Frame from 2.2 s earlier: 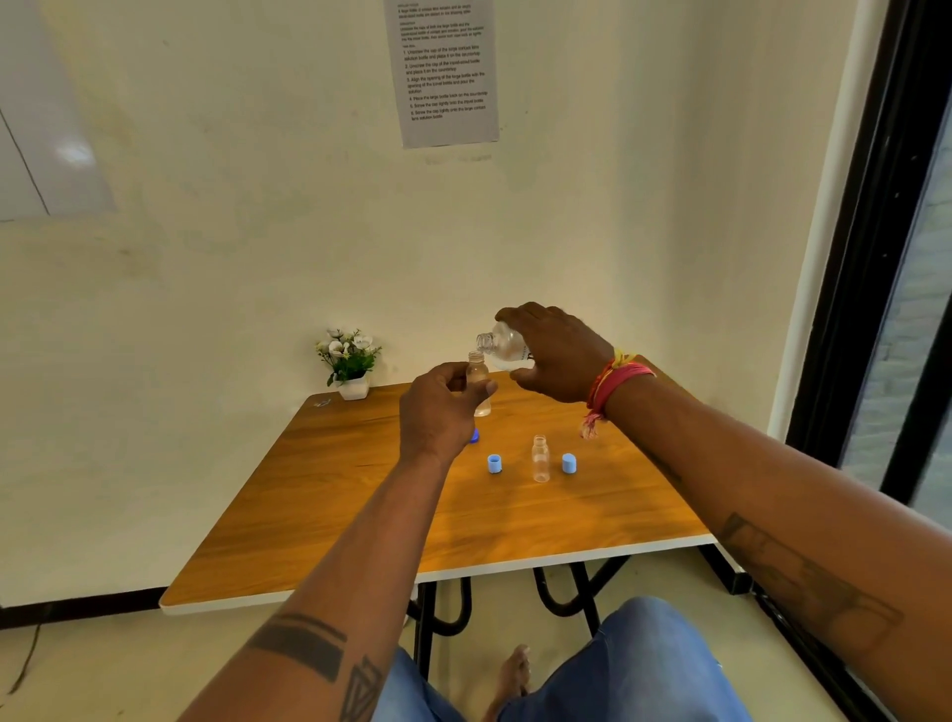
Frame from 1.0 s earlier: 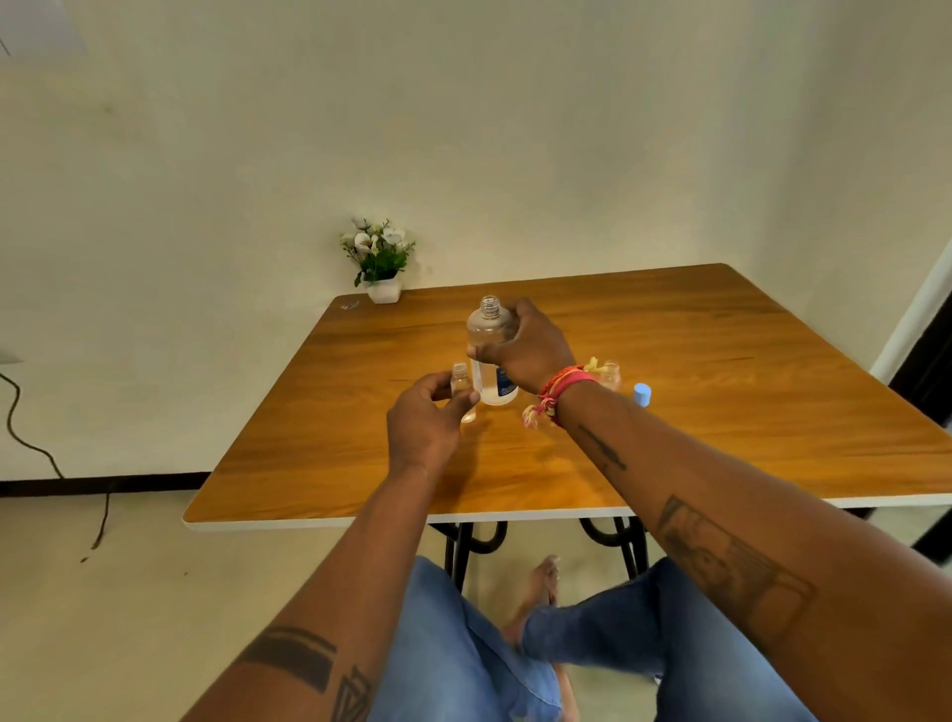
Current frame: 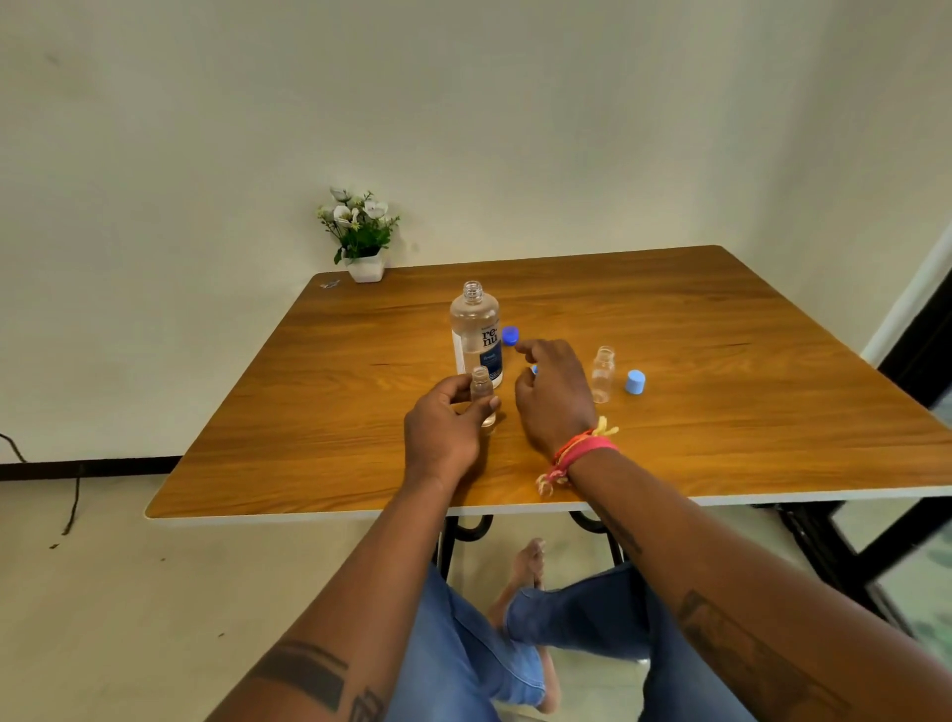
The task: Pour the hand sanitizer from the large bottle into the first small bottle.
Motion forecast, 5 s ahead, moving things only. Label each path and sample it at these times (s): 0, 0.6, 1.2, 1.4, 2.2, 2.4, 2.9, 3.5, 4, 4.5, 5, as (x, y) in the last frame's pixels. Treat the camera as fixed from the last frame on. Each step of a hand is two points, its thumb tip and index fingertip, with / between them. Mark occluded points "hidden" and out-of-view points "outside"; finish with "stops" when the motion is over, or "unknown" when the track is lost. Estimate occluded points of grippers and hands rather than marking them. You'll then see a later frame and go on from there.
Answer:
small light blue cap: (534, 369) (528, 369) (531, 365) (504, 350) (490, 371) stops
right hand: (526, 373)/(521, 342) (534, 379)/(535, 342) (521, 364)/(539, 358) (503, 361)/(501, 332) (481, 382)/(489, 364) (483, 386)/(491, 346) (489, 382)/(491, 349) (495, 383)/(491, 365) stops

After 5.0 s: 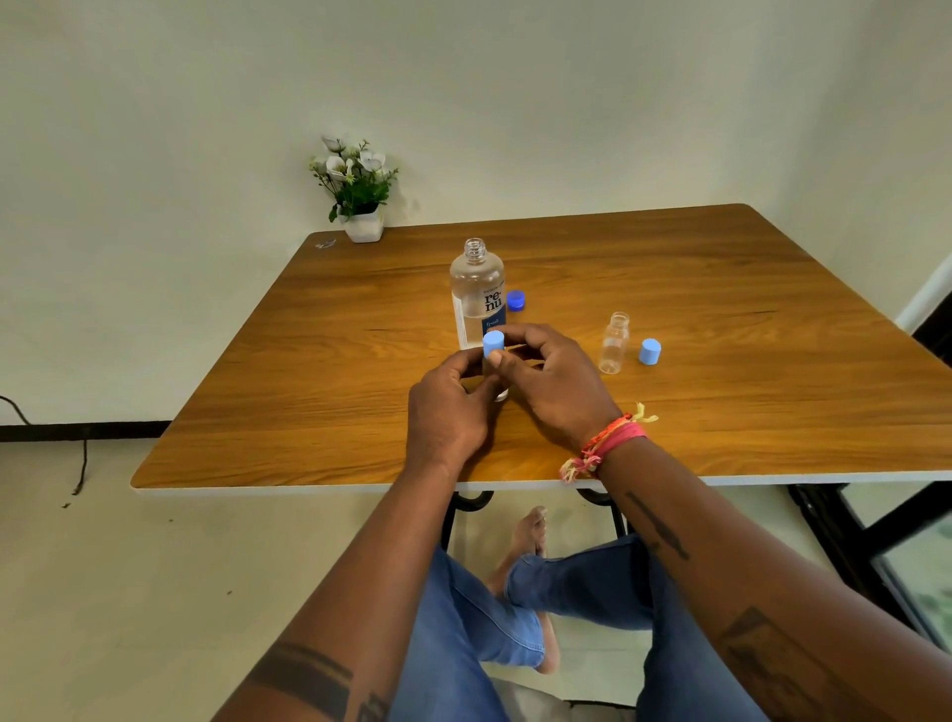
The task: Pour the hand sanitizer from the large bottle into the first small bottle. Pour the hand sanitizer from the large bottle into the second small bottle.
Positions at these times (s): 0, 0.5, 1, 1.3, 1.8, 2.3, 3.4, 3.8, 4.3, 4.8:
small clear bottle: (497, 374) (496, 374) (439, 362) (406, 380) stops
small clear bottle: (614, 342) (614, 342) (614, 342) (614, 342) (614, 342) (614, 342) (614, 342) (611, 342) (506, 350) (473, 356)
small light blue cap: (494, 342) (493, 342) (430, 333) (395, 351) stops
left hand: (499, 368)/(488, 342) (501, 365)/(491, 341) (450, 357)/(434, 340) (416, 372)/(396, 355) (414, 374)/(374, 345) (428, 380)/(365, 355) (598, 355)/(582, 350) (631, 344)/(602, 319) (526, 343)/(501, 335) (481, 355)/(460, 344)
right hand: (495, 352)/(493, 329) (494, 353)/(492, 334) (488, 351)/(496, 324) (469, 362)/(476, 341) (477, 364)/(484, 348) (517, 353)/(524, 343) (645, 353)/(654, 342) (653, 350)/(642, 328) (566, 335)/(555, 306) (469, 329)/(504, 266)

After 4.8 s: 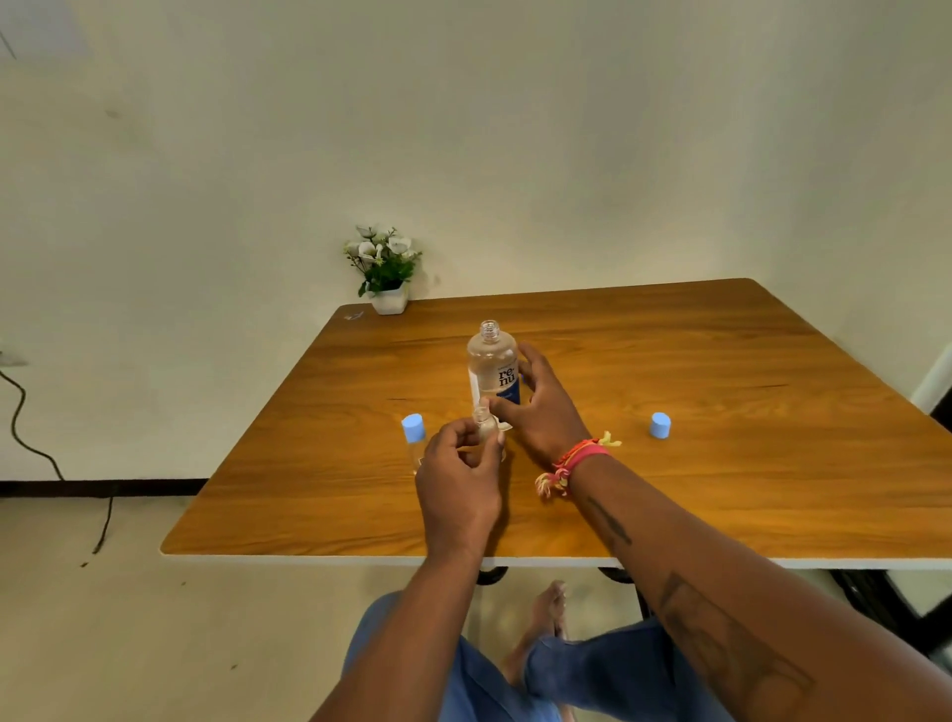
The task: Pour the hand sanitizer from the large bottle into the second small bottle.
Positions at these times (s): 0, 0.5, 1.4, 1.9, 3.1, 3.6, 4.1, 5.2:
large clear bottle with blue label: (495, 375) (555, 389) (645, 336) (643, 335) (647, 325) (647, 319) stops
small clear bottle: (488, 429) (500, 439) (553, 372) (553, 383) (560, 388) (559, 384) stops
left hand: (495, 429)/(475, 418) (512, 433)/(491, 419) (568, 370)/(551, 353) (568, 378)/(547, 359) (575, 381)/(553, 360) (576, 380)/(557, 361) (577, 376)/(557, 354) (576, 373)/(555, 350)
right hand: (484, 403)/(518, 343) (532, 410)/(561, 354) (639, 377)/(646, 275) (648, 378)/(639, 277) (666, 365)/(642, 273) (668, 358)/(643, 267) stops

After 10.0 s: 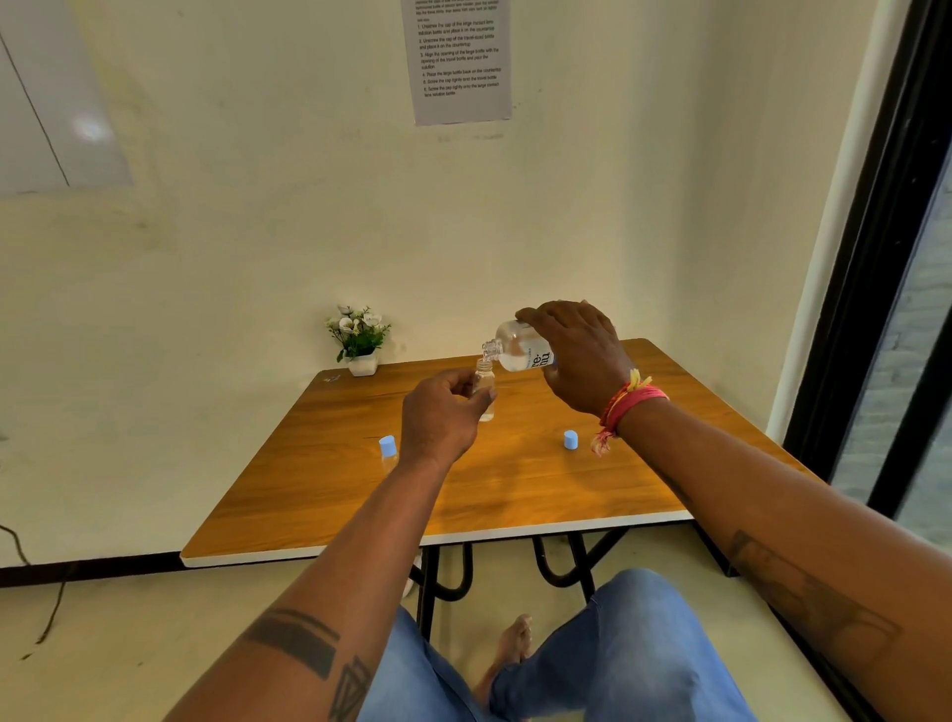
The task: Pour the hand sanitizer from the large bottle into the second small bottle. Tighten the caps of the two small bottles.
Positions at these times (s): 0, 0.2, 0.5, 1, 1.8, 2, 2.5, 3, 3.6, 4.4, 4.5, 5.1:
large clear bottle with blue label: (531, 345) (531, 345) (531, 344) (530, 343) (531, 343) (531, 343) (529, 355) (517, 406) (509, 402) (507, 394) stops
small clear bottle: (485, 390) (485, 390) (485, 389) (485, 388) (484, 388) (485, 388) (483, 389) (472, 413) (474, 436) (476, 438) (475, 437) (471, 443)
small light blue cap: (570, 439) (570, 439) (570, 439) (570, 439) (570, 439) (570, 439) (570, 439) hidden hidden (572, 439) (568, 435) (470, 416)
left hand: (491, 384)/(476, 372) (490, 384)/(475, 373) (491, 382)/(476, 372) (490, 381)/(472, 369) (492, 380)/(477, 369) (492, 380)/(477, 369) (489, 381)/(479, 372) (477, 407)/(468, 399) (478, 431)/(471, 420) (480, 433)/(469, 420) (478, 432)/(467, 419) (474, 438)/(471, 429)
right hand: (551, 369)/(528, 316) (550, 370)/(527, 316) (550, 368)/(527, 315) (549, 367)/(526, 313) (552, 366)/(528, 313) (552, 365)/(528, 313) (541, 381)/(529, 324) (502, 421)/(521, 382) (494, 417)/(519, 389) (561, 441)/(570, 428) (556, 437)/(562, 424) (470, 422)/(469, 401)

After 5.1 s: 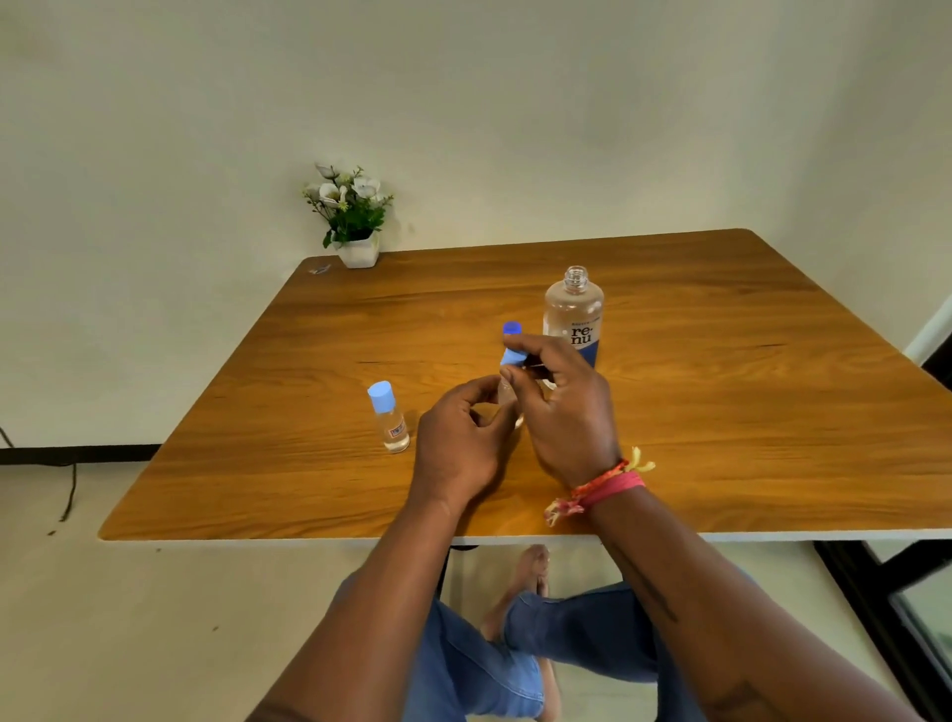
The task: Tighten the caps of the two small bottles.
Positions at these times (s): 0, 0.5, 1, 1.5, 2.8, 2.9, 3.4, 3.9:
right hand: (511, 367)/(510, 334) (503, 380)/(510, 346) (517, 369)/(515, 349) (514, 376)/(514, 353) (514, 380)/(516, 360) (508, 384)/(521, 362) (509, 382)/(517, 349) (520, 378)/(514, 358)

